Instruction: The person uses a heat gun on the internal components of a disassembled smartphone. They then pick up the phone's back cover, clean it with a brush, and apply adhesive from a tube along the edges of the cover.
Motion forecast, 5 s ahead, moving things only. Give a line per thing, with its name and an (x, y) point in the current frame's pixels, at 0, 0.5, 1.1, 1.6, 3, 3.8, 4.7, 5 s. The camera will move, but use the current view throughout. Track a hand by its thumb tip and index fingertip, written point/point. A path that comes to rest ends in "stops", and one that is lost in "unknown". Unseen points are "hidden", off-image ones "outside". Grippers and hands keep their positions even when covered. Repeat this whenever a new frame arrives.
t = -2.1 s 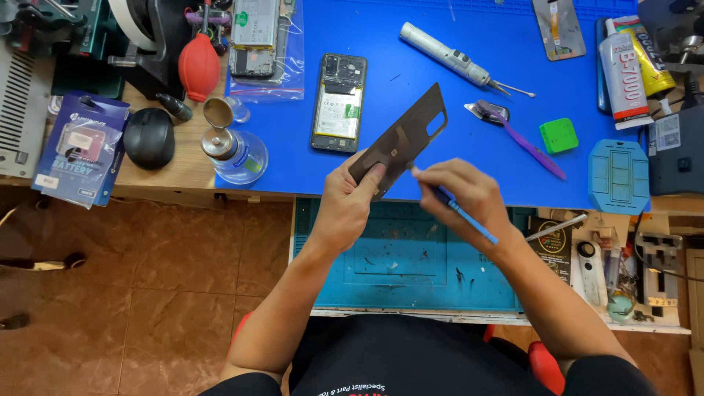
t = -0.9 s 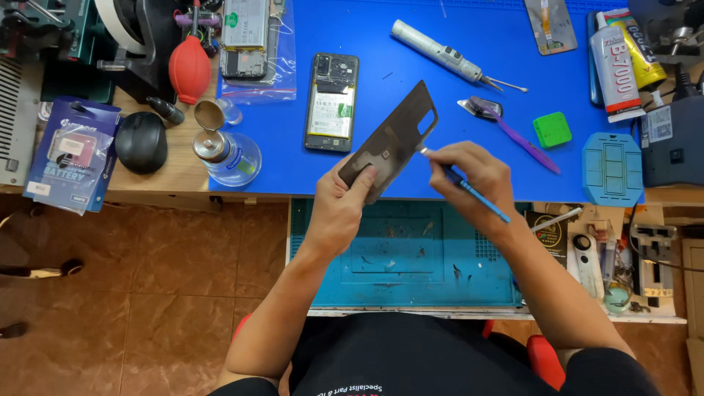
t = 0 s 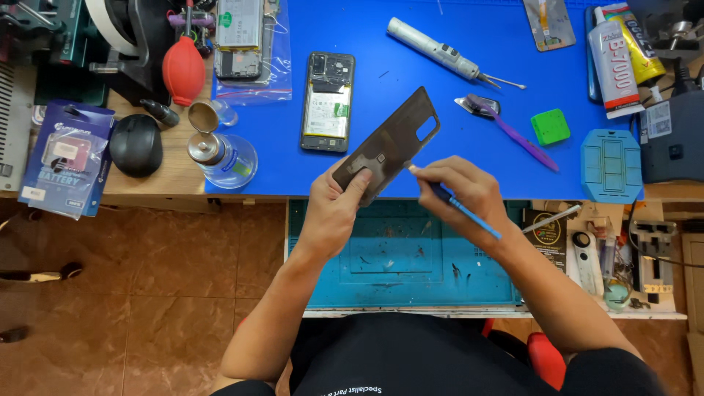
dark grey phone back cover: (387, 146) (386, 145) (386, 154) (369, 143) (334, 142) (333, 143) (332, 150) (337, 152)
blue-handled scraper tool: (454, 202) (526, 157) (516, 160) (478, 178) (430, 236) (436, 231) (463, 194) (464, 187)
left hand: (369, 168)/(381, 161) (361, 172)/(371, 154) (362, 177)/(369, 157) (341, 146)/(338, 136) (343, 137)/(340, 99) (342, 138)/(340, 103) (337, 142)/(336, 109) (338, 142)/(340, 111)
right hand: (416, 179)/(412, 175) (500, 117)/(481, 114) (486, 119)/(464, 155) (437, 153)/(432, 160) (393, 215)/(383, 208) (401, 208)/(389, 197) (433, 169)/(430, 156) (426, 171)/(423, 164)

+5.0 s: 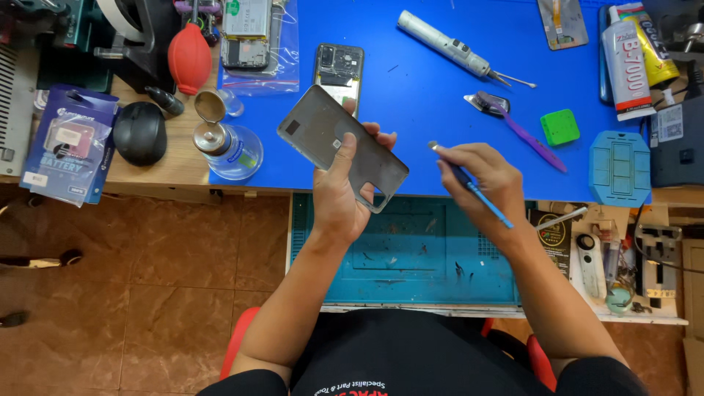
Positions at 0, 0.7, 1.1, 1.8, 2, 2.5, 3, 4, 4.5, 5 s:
dark grey phone back cover: (343, 146) (349, 155) (382, 167) (386, 167) (389, 171) (393, 174) (399, 177) (348, 153) (366, 157) (369, 148)
blue-handled scraper tool: (472, 186) (499, 182) (444, 225) (445, 236) (443, 241) (439, 241) (445, 247) (439, 245) (430, 251) (429, 251)
left hand: (345, 137)/(348, 105) (319, 132)/(366, 105) (346, 131)/(413, 129) (355, 133)/(418, 133) (360, 136)/(422, 138) (365, 136)/(428, 142) (376, 138)/(437, 151) (304, 126)/(367, 105) (321, 141)/(380, 107) (324, 135)/(397, 115)
right hand: (434, 168)/(430, 161) (460, 162)/(445, 138) (395, 222)/(387, 219) (392, 227)/(382, 226) (393, 234)/(383, 232) (392, 229)/(382, 229) (393, 243)/(382, 241) (430, 264)/(461, 269) (413, 238)/(410, 225) (372, 270)/(356, 189)

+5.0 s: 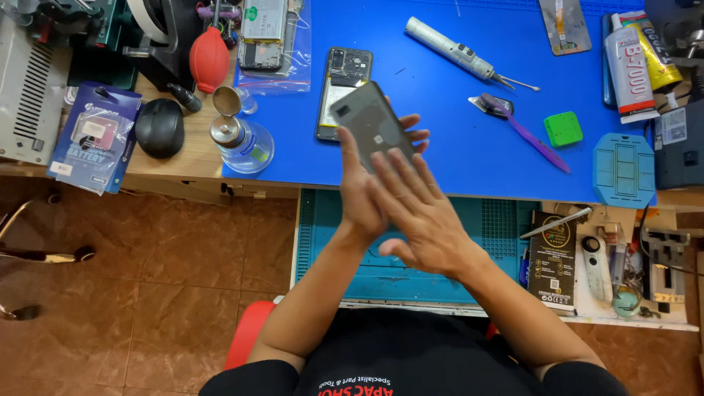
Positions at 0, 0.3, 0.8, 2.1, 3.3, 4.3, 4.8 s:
dark grey phone back cover: (376, 141) (372, 126) (419, 146) (429, 141) (429, 141) (444, 137) (451, 154)
B-7000 adhesive tube: (629, 73) (629, 73) (629, 73) (470, 170) (541, 148) (538, 164) (497, 179)
small white tube cap: (616, 21) (616, 21) (616, 21) (390, 192) (366, 165) (362, 163) (360, 162)
left hand: (334, 128)/(404, 111) (344, 130)/(390, 104) (385, 152)/(370, 124) (424, 182)/(430, 150) (372, 165)/(369, 157) (419, 148)/(409, 102) (418, 176)/(420, 153)
right hand: (377, 257)/(363, 179) (366, 227)/(364, 144) (464, 132)/(453, 123) (547, 184)/(529, 125) (589, 134)/(558, 123) (606, 163)/(560, 139) (560, 170)/(515, 152)

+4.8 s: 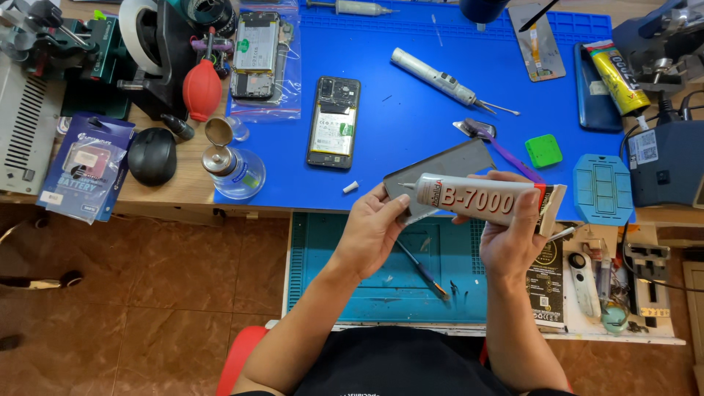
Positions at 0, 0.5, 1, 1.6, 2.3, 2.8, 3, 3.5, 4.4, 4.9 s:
dark grey phone back cover: (438, 178) (441, 183) (440, 185) (437, 185) (434, 186) (427, 182) (422, 179) (418, 174) stops
B-7000 adhesive tube: (484, 200) (474, 199) (472, 199) (470, 198) (471, 195) (469, 186) (467, 179) (465, 171) (479, 165) (488, 163)
left hand: (407, 199)/(409, 176) (411, 203)/(416, 180) (410, 206)/(417, 182) (409, 207)/(414, 183) (405, 208)/(408, 183) (397, 205)/(399, 179) (393, 203)/(394, 176) (388, 196)/(389, 170) stops
right hand: (540, 194)/(498, 176) (517, 190)/(483, 179) (517, 189)/(482, 181) (511, 180)/(474, 176) (509, 176)/(474, 177) (507, 167)/(473, 167) (505, 159)/(468, 161) (505, 148)/(467, 154) (517, 146)/(482, 147) (527, 150)/(495, 143)

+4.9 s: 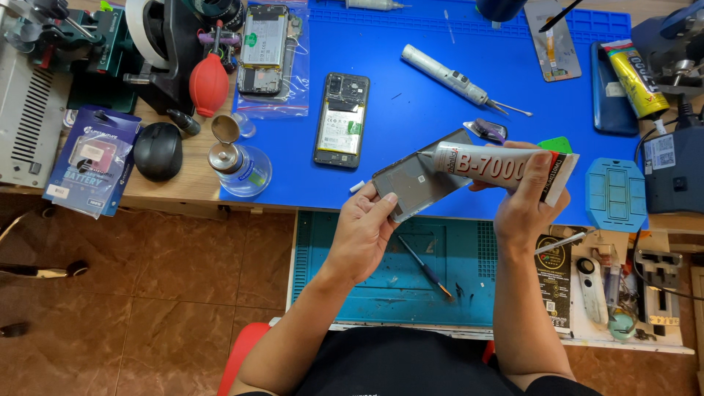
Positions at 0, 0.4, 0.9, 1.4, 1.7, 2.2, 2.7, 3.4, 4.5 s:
dark grey phone back cover: (427, 176) (425, 176) (425, 175) (424, 175) (423, 175) (423, 175) (421, 174) (418, 173) (407, 164)
B-7000 adhesive tube: (500, 167) (501, 165) (511, 161) (518, 158) (524, 154) stops
left hand: (392, 196)/(393, 170) (391, 197)/(392, 170) (392, 195)/(400, 172) (390, 195)/(399, 173) (390, 195)/(399, 173) (389, 195)/(398, 173) (389, 194)/(397, 175) (385, 193)/(393, 170) (376, 188)/(379, 162)
right hand: (542, 155)/(508, 146) (546, 158)/(520, 146) (555, 150)/(521, 145) (562, 146)/(527, 141) (567, 144)/(531, 138) (572, 140)/(537, 133) (574, 137)/(541, 131) (576, 137)/(542, 131) (570, 140)/(535, 134)

